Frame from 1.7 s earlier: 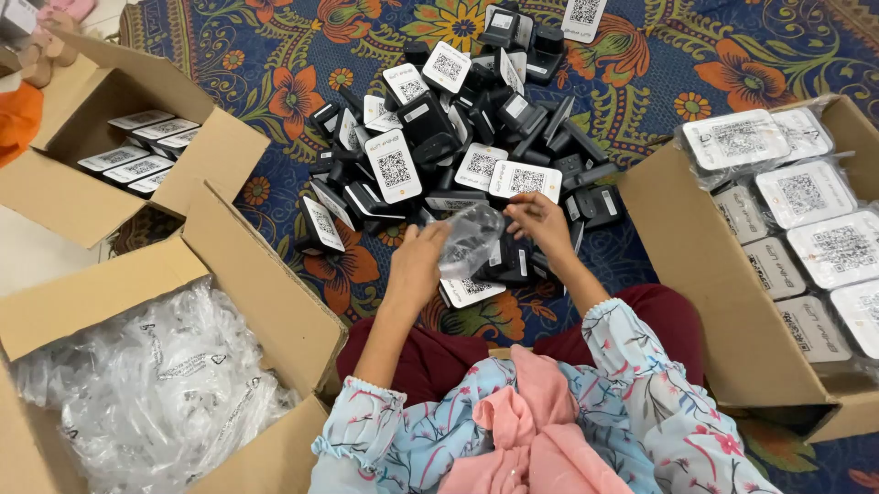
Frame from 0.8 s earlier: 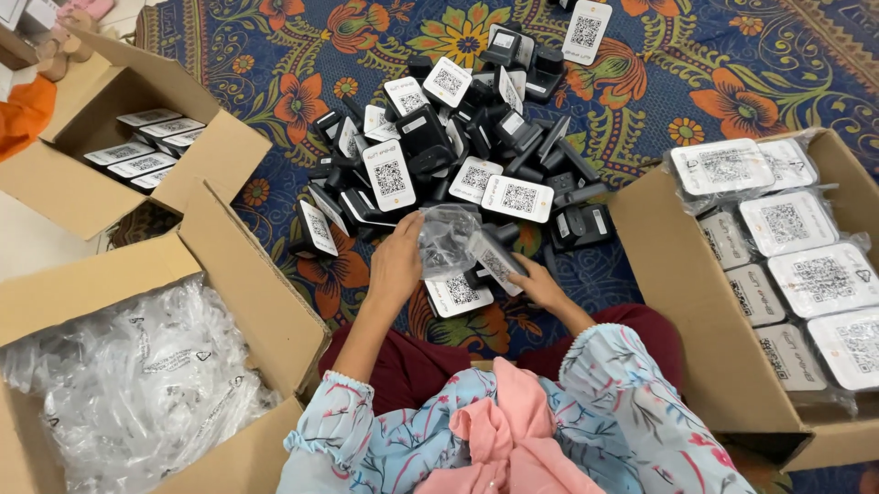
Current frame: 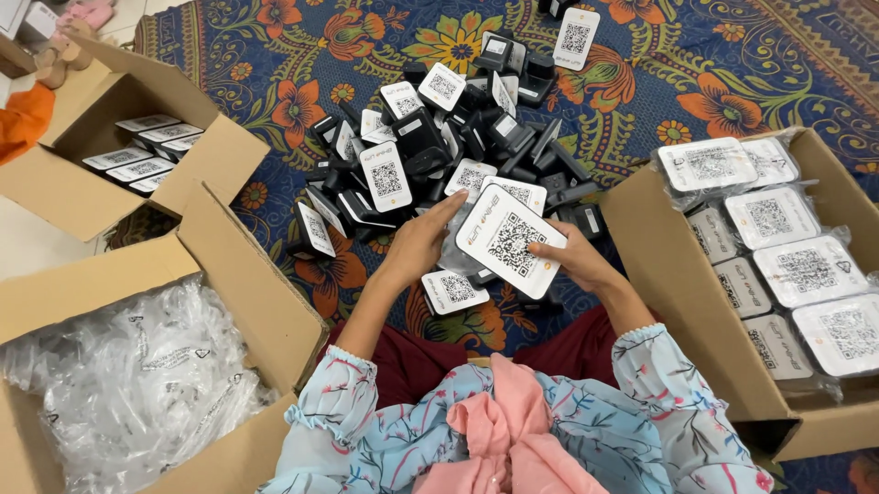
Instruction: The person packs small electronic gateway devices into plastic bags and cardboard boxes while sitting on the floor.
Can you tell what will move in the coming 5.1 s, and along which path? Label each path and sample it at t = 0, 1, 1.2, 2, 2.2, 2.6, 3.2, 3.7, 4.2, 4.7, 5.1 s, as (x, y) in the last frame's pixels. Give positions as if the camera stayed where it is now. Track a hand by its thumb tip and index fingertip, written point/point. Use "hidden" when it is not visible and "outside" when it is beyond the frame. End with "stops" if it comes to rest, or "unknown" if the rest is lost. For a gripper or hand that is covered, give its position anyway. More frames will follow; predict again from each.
black gateway device with white QR face: (510, 240) (503, 254) (483, 252) (454, 244) (451, 248) (451, 263) (467, 265) (486, 262) (492, 263) (497, 271) (503, 275)
clear plastic bag: (455, 244) (430, 231) (425, 232) (437, 230) (445, 238) (455, 254) (466, 250) (484, 243) (489, 246) (494, 255) (504, 265)
left hand: (438, 236)/(464, 191) (466, 279)/(489, 231) (487, 280)/(508, 232) (496, 294)/(525, 250) (502, 294)/(535, 252) (487, 256)/(485, 216) (435, 239)/(437, 210) (445, 211)/(443, 209) (463, 212)/(455, 210) (473, 237)/(478, 240) (498, 264)/(487, 245)
right hand: (531, 248)/(524, 228) (514, 261)/(523, 243) (508, 265)/(510, 242) (497, 260)/(489, 260) (496, 264)/(492, 247) (476, 267)/(471, 254) (472, 256)/(475, 228) (530, 216)/(525, 214) (512, 237)/(520, 215) (506, 238)/(501, 243) (506, 247)/(508, 241)

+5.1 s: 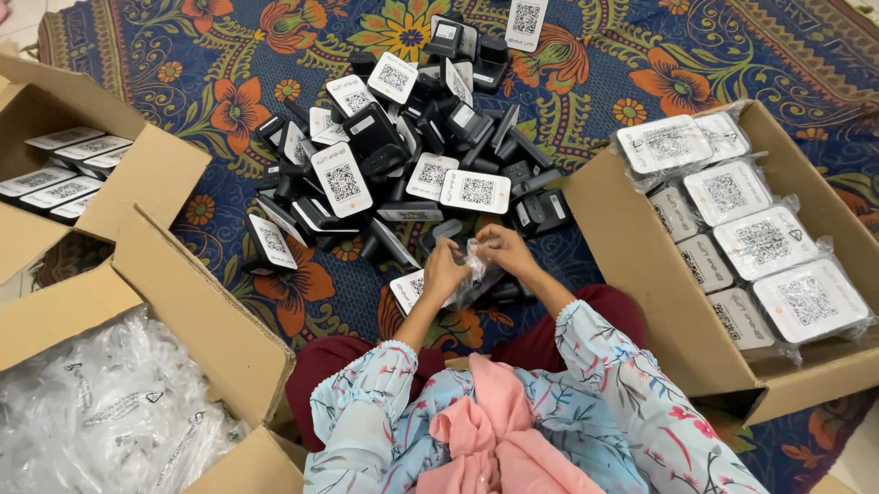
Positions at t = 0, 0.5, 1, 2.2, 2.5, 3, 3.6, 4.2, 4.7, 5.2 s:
black gateway device with white QR face: (474, 279) (484, 278) (473, 267) (692, 186) (687, 191) (678, 203) stops
clear plastic bag: (474, 268) (483, 269) (473, 267) (693, 186) (688, 191) (677, 205) stops
clear plastic bag: hidden hidden hidden hidden hidden hidden hidden (186, 401) (261, 349) (387, 288)
left hand: (468, 266)/(455, 247) (488, 301)/(483, 270) (464, 251)/(458, 246) (659, 210)/(647, 191) (648, 214)/(636, 200) (458, 221)/(449, 198) (170, 370)/(176, 349) (204, 405)/(200, 391) (235, 297)/(260, 283) (368, 253)/(366, 245)
right hand: (475, 248)/(476, 241) (477, 250)/(482, 240) (480, 252)/(480, 231) (672, 209)/(718, 186) (664, 214)/(711, 191) (469, 236)/(479, 203) (245, 391)/(217, 378) (193, 398)/(183, 388) (259, 286)/(259, 262) (444, 233)/(456, 210)

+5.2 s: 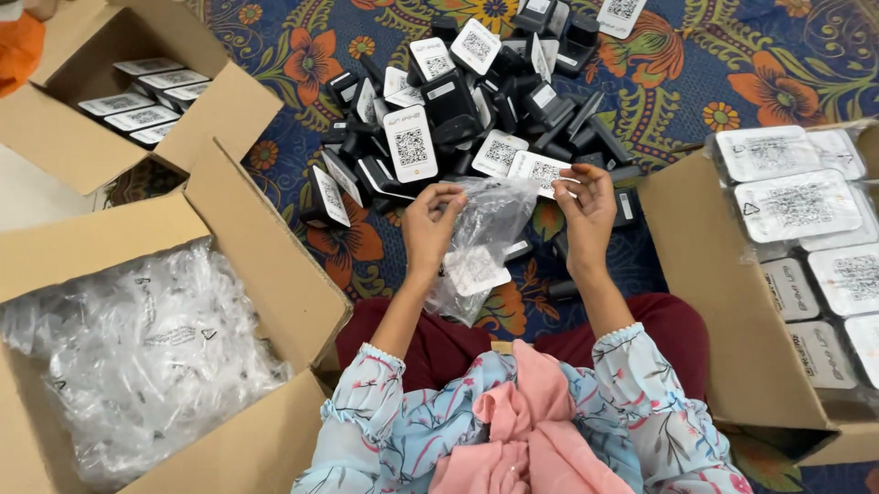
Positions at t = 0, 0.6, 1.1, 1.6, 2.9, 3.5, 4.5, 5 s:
black gateway device with white QR face: (562, 281) (562, 281) (562, 281) (562, 281) (562, 281) (562, 281) (577, 256) (555, 224)
clear plastic bag: (481, 240) (488, 222) (488, 219) (497, 226) (490, 224) (520, 238) (503, 257) (429, 239)
left hand: (467, 202)/(465, 194) (451, 186)/(445, 181) (433, 192)/(438, 183) (472, 216)/(470, 214) (446, 201)/(437, 202) (494, 263)/(508, 252) (462, 233)/(490, 218) (456, 237)/(468, 220)
right hand: (550, 192)/(567, 169) (538, 216)/(536, 215) (521, 214)/(514, 223) (547, 212)/(543, 208) (540, 219)/(538, 215) (569, 212)/(551, 214) (582, 248)/(594, 230) (595, 215)/(566, 218)

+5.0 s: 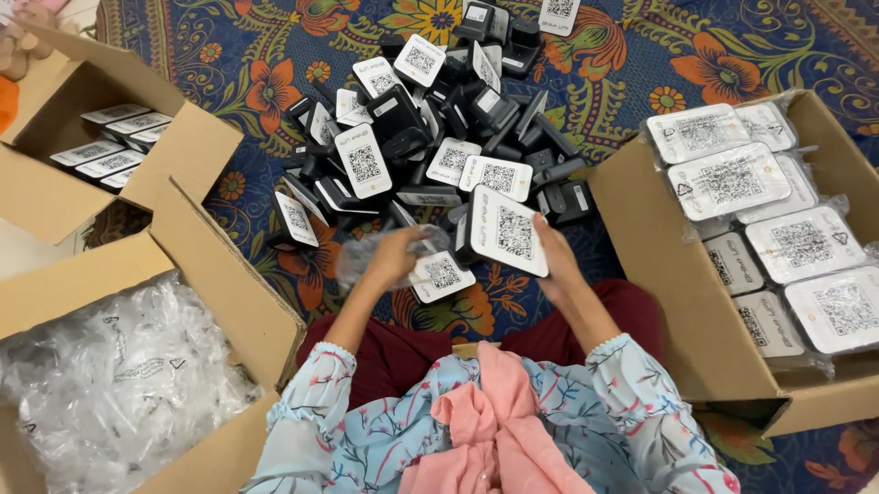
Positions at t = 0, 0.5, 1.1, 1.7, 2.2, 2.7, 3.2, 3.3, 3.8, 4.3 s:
black gateway device with white QR face: (504, 231) (479, 255) (462, 274) (490, 271) (524, 281) (524, 283) (524, 284) (520, 282) (514, 282) (514, 279)
clear plastic bag: (385, 258) (422, 277) (409, 266) (501, 269) (519, 263) (523, 265) (521, 264) stops
left hand: (413, 253)/(423, 235) (441, 255)/(455, 221) (459, 284)/(483, 240) (540, 291)/(550, 244) (491, 262)/(500, 227) (465, 215)/(464, 211) (506, 272)/(494, 242) (500, 258)/(497, 241) (504, 243)/(503, 245) (505, 231)/(499, 222)
right hand: (539, 217)/(514, 224) (521, 249)/(496, 247) (495, 268)/(491, 263) (510, 266)/(513, 258) (520, 249)/(530, 250) (584, 204)/(581, 201) (540, 264)/(540, 230) (540, 255)/(536, 240) (534, 238)/(526, 239) (523, 246)/(528, 245)

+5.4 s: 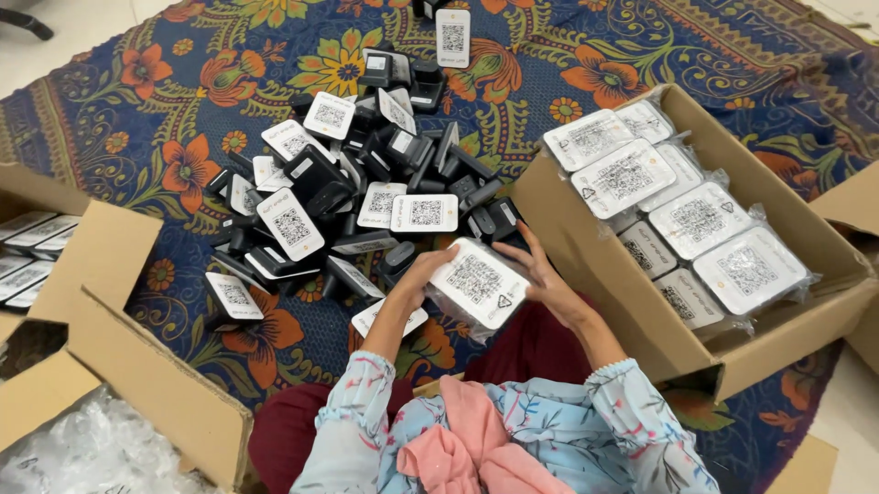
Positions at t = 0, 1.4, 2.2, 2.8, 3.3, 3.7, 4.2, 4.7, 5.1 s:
black gateway device with white QR face: (478, 283) (658, 207) hidden hidden hidden hidden (630, 238) stops
clear plastic bag: (477, 287) (658, 207) hidden hidden hidden hidden (631, 240) stops
clear plastic bag: hidden hidden hidden hidden (96, 437) (161, 344) (346, 280) (353, 313) (340, 310)
left hand: (456, 248)/(461, 263) (601, 233)/(606, 199) (209, 368)/(199, 350) (134, 450)/(90, 434) (120, 437)/(88, 429) (244, 345)/(222, 325) (363, 294)/(366, 284) (339, 285)/(343, 284) (319, 281)/(331, 280)
right hand: (536, 278)/(524, 224) (600, 240)/(639, 214) (235, 401)/(220, 381) (220, 439)/(193, 428) (145, 432)/(131, 407) (262, 341)/(258, 319) (370, 295)/(390, 267) (377, 298)/(386, 274) (353, 352)/(373, 297)

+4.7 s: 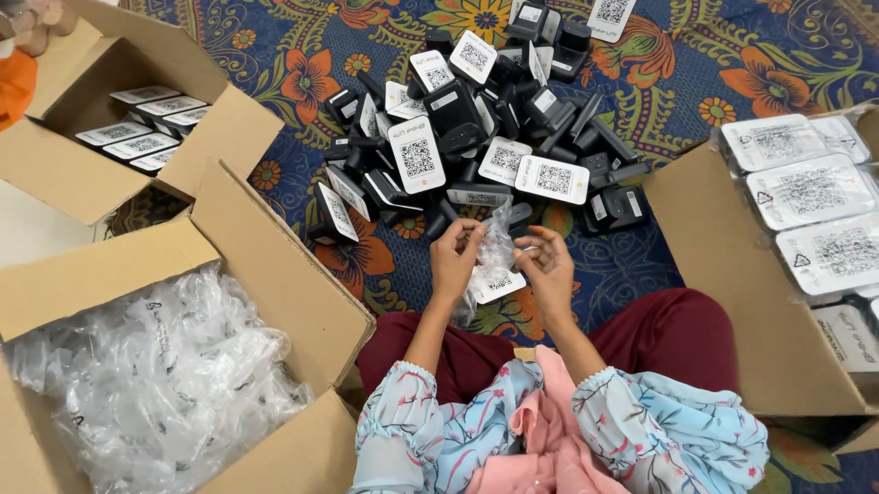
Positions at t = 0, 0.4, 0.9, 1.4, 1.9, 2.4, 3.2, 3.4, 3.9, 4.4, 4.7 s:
black gateway device with white QR face: (496, 281) (496, 281) (496, 281) (496, 281) (496, 281) (496, 281) (501, 295) (541, 280) (543, 270) (536, 294) (555, 286)
clear plastic bag: (488, 261) (472, 254) (470, 262) (466, 281) (460, 277) (486, 262) (447, 240) (453, 246) (441, 260) (436, 269) (461, 275)
left hand: (482, 228)/(484, 229) (462, 220)/(472, 221) (405, 222)/(411, 220) (516, 242)/(492, 224) (524, 258)/(511, 242) (471, 249)/(481, 238) (466, 255)/(466, 222) (467, 257)/(474, 223) (492, 269)/(516, 238) (491, 285)/(514, 253) (501, 293)/(522, 252)
right hand: (516, 251)/(529, 229) (477, 299)/(504, 250) (514, 255)/(515, 249) (532, 241)/(535, 234) (523, 241)/(525, 234) (529, 229)/(527, 226) (513, 332)/(522, 278) (538, 320)/(555, 282) (554, 324)/(560, 255) (549, 307)/(554, 275) (575, 294)/(573, 275)

